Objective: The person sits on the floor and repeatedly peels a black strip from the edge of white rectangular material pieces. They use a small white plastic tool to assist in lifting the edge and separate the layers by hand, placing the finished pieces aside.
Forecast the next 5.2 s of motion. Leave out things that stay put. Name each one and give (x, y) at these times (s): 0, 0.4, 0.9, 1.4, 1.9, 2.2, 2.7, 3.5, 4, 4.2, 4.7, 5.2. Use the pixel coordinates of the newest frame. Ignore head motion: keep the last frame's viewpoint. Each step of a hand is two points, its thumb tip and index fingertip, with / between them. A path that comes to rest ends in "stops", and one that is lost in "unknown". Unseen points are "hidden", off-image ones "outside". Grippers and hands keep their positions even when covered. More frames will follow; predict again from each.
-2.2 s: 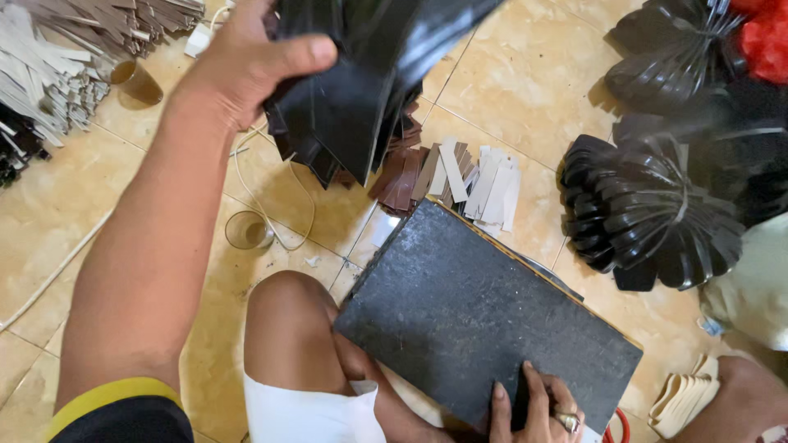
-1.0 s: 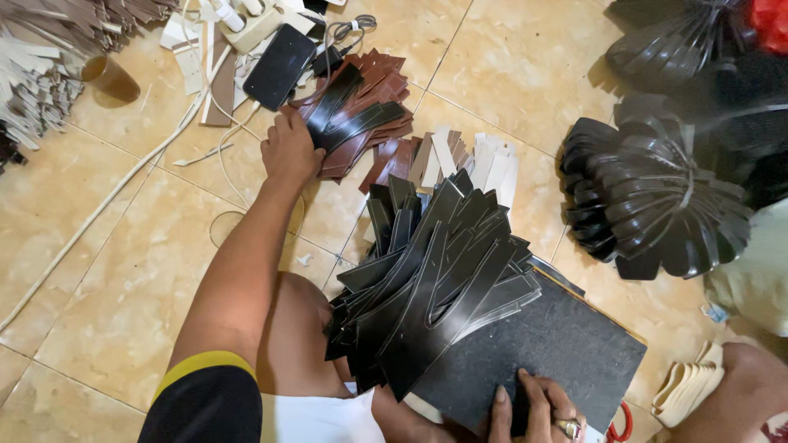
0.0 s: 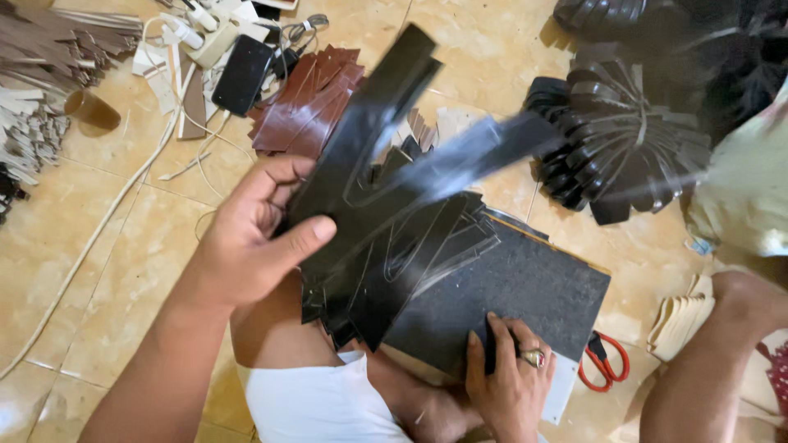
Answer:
V-shaped black leather piece with white backing: (369, 185) (409, 242) (429, 258) (421, 259) (435, 331) (500, 358) (503, 321) (498, 331) (576, 379) (581, 380) (584, 372) (567, 374)
left hand: (323, 229)/(316, 178) (394, 296)/(371, 243) (390, 260)/(387, 245) (402, 281)/(398, 250) (426, 356)/(415, 333) (496, 425)/(491, 427) (546, 367)/(556, 349) (557, 374)/(568, 360) (567, 371)/(563, 362) (569, 373)/(566, 363) (571, 373)/(571, 362) (570, 376)/(574, 365)
right hand: (475, 337)/(493, 315) (484, 340)/(494, 325) (541, 409)/(541, 398) (523, 424)/(522, 410) (525, 436)/(536, 393) (530, 376)/(561, 352) (572, 369)/(575, 353) (578, 358)/(568, 356) (573, 350)/(560, 357) (569, 347)/(556, 353) (559, 338)/(549, 350) (551, 343)/(546, 356)

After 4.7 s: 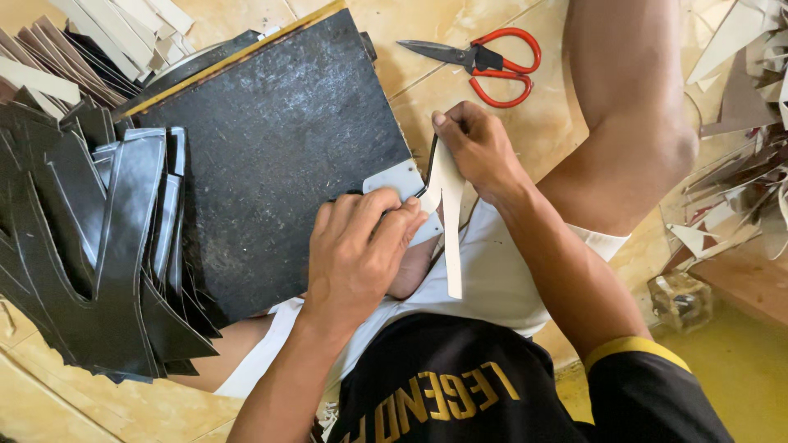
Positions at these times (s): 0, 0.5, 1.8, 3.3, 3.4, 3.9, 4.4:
V-shaped black leather piece with white backing: (446, 191) (444, 188) (372, 207) (305, 250) (306, 244) (353, 184) (393, 180)
left hand: (424, 220)/(413, 214) (428, 220)/(419, 212) (354, 261)/(312, 191) (409, 253)/(401, 214) (409, 235)/(404, 210) (412, 238)/(405, 214) (417, 232)/(420, 214)
right hand: (437, 117)/(442, 135) (449, 108)/(459, 121) (417, 322)/(423, 292) (429, 172)/(430, 176) (425, 162)/(428, 177) (435, 142)/(438, 159) (434, 126)/(438, 144)

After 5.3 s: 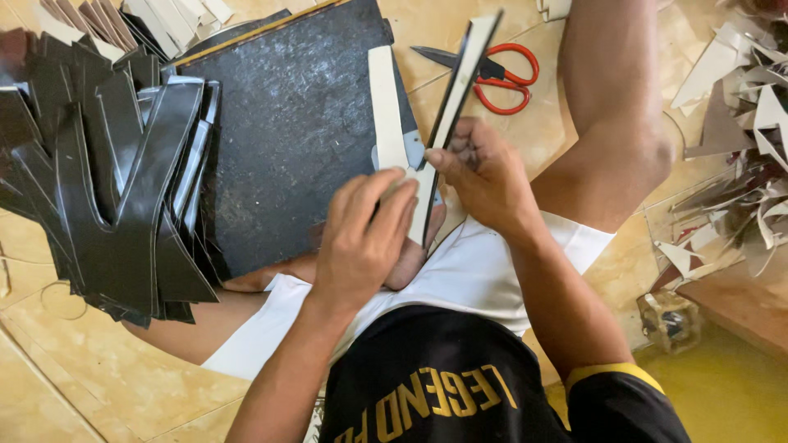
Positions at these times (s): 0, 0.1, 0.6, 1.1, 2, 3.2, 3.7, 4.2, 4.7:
V-shaped black leather piece with white backing: (416, 175) (416, 174) (410, 178) (425, 188) (420, 154) (440, 117) (480, 106) (495, 237) (380, 224)
left hand: (414, 203)/(410, 179) (405, 206)/(389, 169) (409, 206)/(391, 169) (406, 199)/(398, 172) (407, 208)/(404, 187) (428, 200)/(427, 178) (431, 191)/(426, 185) (451, 176)/(467, 148) (378, 179)/(390, 142)
right hand: (430, 154)/(442, 140) (433, 148)/(458, 118) (439, 188)/(413, 174) (430, 158)/(429, 143) (454, 191)/(424, 177) (441, 128)/(437, 142) (478, 102)/(471, 112) (468, 217)/(499, 208) (447, 165)/(440, 148)

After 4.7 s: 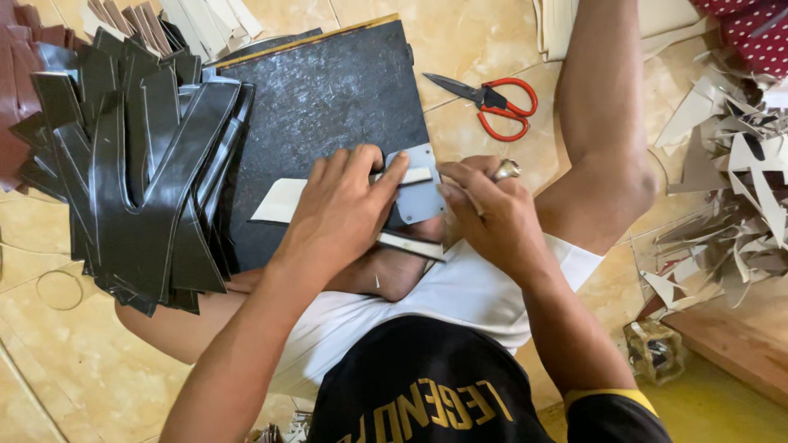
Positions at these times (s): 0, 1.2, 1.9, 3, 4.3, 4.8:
V-shaped black leather piece with white backing: (388, 234) (405, 214) (428, 210) (447, 185) (390, 370) (421, 340)
left hand: (390, 192)/(404, 159) (407, 198)/(421, 173) (423, 193)/(420, 186) (427, 196)/(438, 176) (318, 365)/(398, 311) (438, 310)/(442, 282)
right hand: (454, 185)/(449, 169) (436, 159)/(440, 167) (443, 145)/(443, 165) (462, 129)/(472, 142) (565, 185)/(538, 194) (558, 202)/(519, 155)

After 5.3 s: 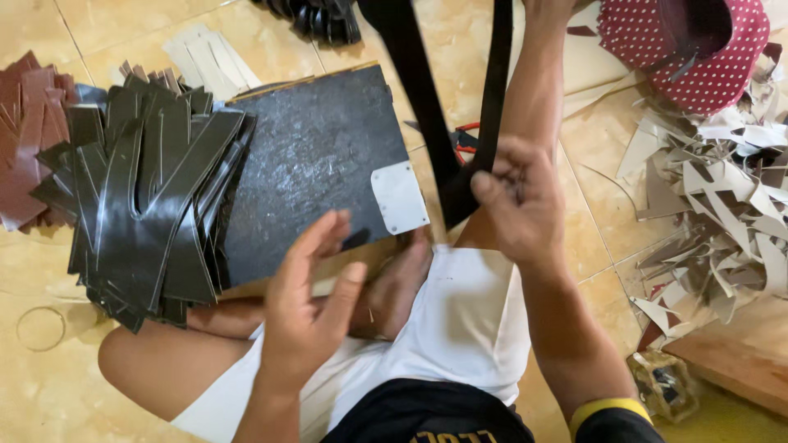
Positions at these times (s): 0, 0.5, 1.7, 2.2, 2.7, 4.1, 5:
V-shaped black leather piece with white backing: (458, 154) (427, 94) stops
V-shaped black leather piece with white backing: (142, 219) (154, 195) (391, 214) (395, 206) (414, 220) (434, 219) (604, 107)
left hand: (362, 264)/(334, 214) (189, 219)/(127, 198) (392, 218)/(378, 187) (392, 198)/(394, 179) (399, 197)/(404, 186) (411, 189)/(414, 171) (457, 220)/(454, 188)
right hand: (478, 177)/(490, 147) (443, 134)/(456, 121) (452, 170)/(449, 159) (415, 177)/(408, 169) (430, 169)/(433, 162) (437, 165)/(442, 180) (655, 121)/(643, 130)

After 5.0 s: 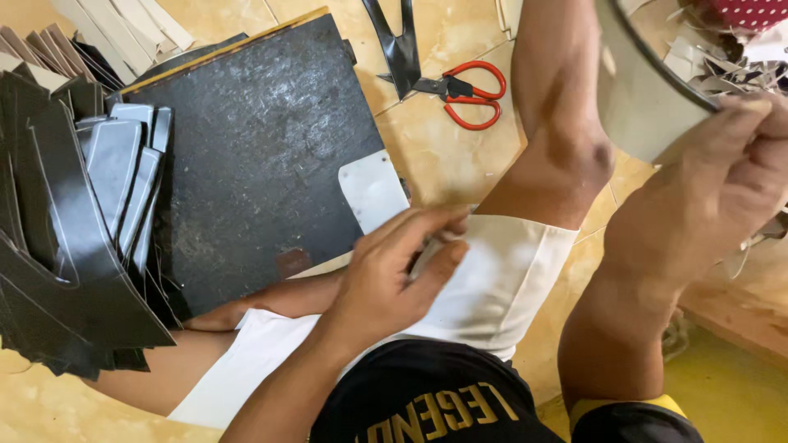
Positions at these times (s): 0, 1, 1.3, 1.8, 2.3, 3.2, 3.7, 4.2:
V-shaped black leather piece with white backing: (646, 92) (288, 200) (282, 202) (302, 203) (338, 175) (383, 167) (392, 193) (377, 195)
left hand: (458, 250)/(452, 207) (379, 239)/(370, 201) (378, 242)/(375, 200) (388, 232)/(387, 194) (392, 218)/(390, 193) (408, 218)/(411, 190) (411, 248)/(414, 221) (380, 230)/(364, 197)
right hand: (719, 120)/(696, 127) (411, 198)/(393, 187) (412, 198)/(396, 189) (425, 172)/(421, 159) (421, 156)/(422, 174) (422, 140)/(422, 158) (454, 162)/(442, 161) (398, 204)/(382, 178)

